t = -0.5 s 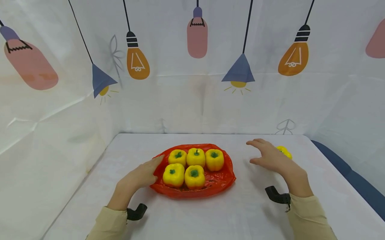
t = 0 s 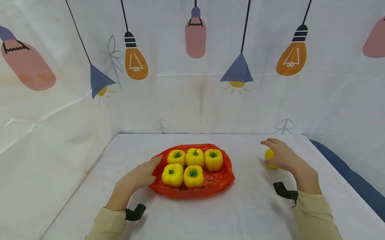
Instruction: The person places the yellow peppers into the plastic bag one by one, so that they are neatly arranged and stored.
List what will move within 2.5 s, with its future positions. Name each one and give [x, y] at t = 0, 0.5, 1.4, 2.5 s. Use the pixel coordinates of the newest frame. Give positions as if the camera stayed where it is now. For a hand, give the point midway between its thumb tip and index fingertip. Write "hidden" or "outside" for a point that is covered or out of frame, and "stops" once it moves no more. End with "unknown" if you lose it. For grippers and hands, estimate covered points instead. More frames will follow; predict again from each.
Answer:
yellow bell pepper: [275, 158] [276, 159] [265, 157] [229, 160]
right hand: [266, 154] [278, 158] [264, 157] [229, 159]

